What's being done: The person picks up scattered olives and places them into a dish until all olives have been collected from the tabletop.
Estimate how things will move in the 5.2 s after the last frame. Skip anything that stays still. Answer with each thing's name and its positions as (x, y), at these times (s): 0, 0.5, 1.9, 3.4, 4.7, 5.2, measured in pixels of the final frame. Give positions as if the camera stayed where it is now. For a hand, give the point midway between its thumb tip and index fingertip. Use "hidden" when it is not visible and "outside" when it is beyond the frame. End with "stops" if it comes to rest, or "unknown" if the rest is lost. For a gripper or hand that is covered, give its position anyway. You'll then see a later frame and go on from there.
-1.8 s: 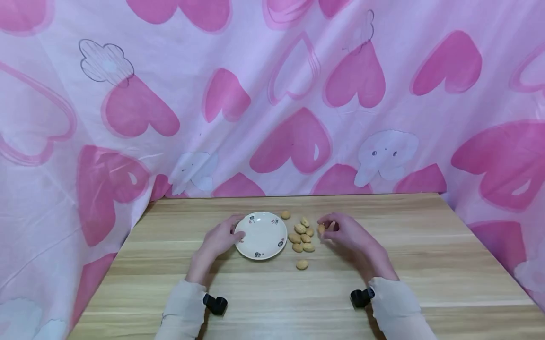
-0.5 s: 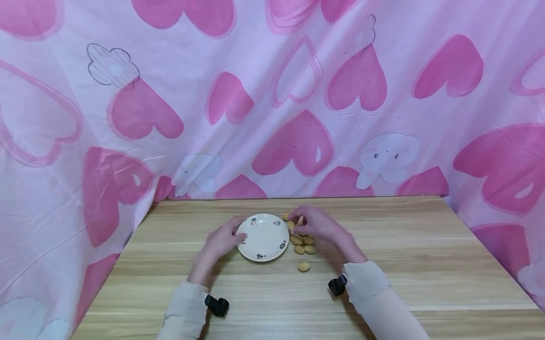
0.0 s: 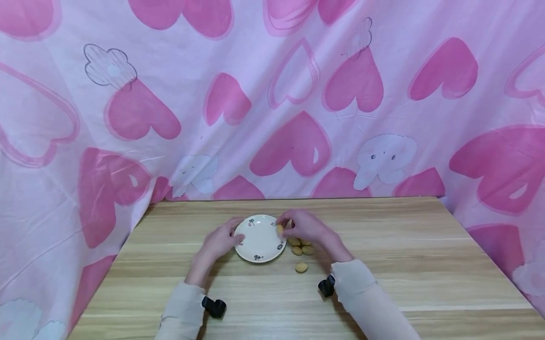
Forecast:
tan olive: (279, 229) (271, 232) (265, 236) stops
right hand: (279, 231) (270, 234) (278, 227) (284, 219) (283, 222) (279, 227)

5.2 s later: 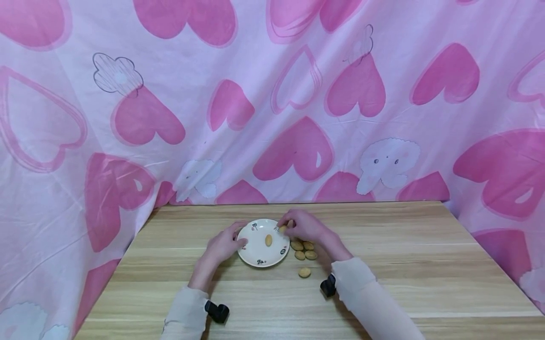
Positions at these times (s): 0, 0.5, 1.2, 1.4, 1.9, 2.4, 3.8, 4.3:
right hand: (282, 231) (277, 237) (276, 240) (277, 238) (285, 234) (294, 232) (300, 236) (299, 236)

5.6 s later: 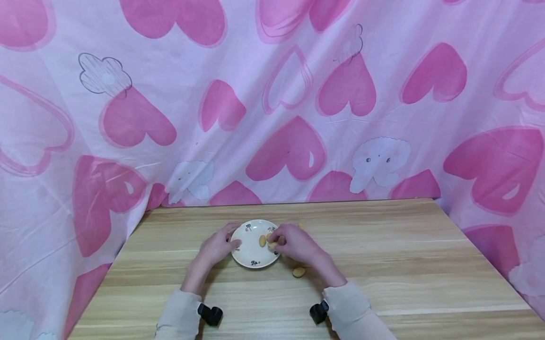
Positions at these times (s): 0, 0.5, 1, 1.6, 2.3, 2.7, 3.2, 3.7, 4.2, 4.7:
tan olive: hidden hidden hidden (305, 225) (301, 226) (301, 228) (300, 228) (298, 225) (290, 225) (279, 231)
right hand: (271, 247) (275, 243) (285, 235) (296, 228) (300, 227) (302, 227) (301, 228) (299, 226) (291, 227) (279, 232)

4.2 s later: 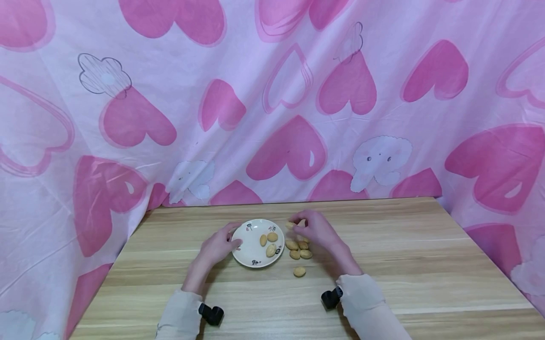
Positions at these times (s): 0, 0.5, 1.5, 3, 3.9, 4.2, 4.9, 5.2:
tan olive: (290, 225) (279, 231) (261, 254) stops
right hand: (292, 226) (280, 232) (262, 255) (273, 246) (292, 236) (297, 235) (303, 237) (306, 237)

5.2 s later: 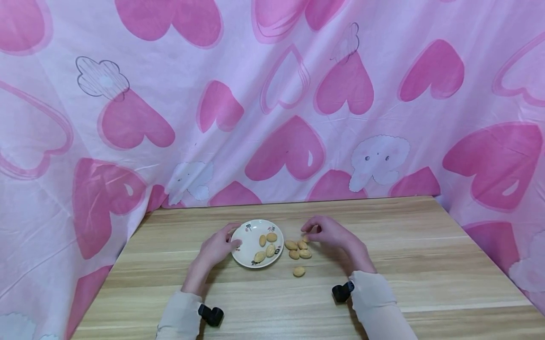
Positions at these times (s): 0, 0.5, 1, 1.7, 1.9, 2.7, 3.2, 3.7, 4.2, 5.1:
tan olive: (306, 239) (305, 238) (303, 236) (297, 234) (294, 233) (282, 229) (274, 227) (266, 229) stops
right hand: (305, 237) (306, 240) (304, 238) (297, 235) (294, 235) (281, 231) (273, 229) (264, 230) (266, 229) (280, 236)

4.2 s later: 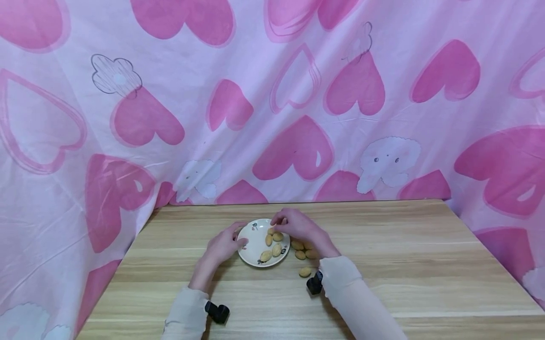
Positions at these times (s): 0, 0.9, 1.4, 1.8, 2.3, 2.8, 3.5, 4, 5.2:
tan olive: (297, 245) (297, 245) (297, 245) (297, 245) (295, 248) (295, 250) (291, 244) (282, 242) (261, 246)
right hand: (272, 229) (287, 236) (291, 243) (296, 246) (298, 246) (295, 251) (291, 245) (281, 242) (260, 247)

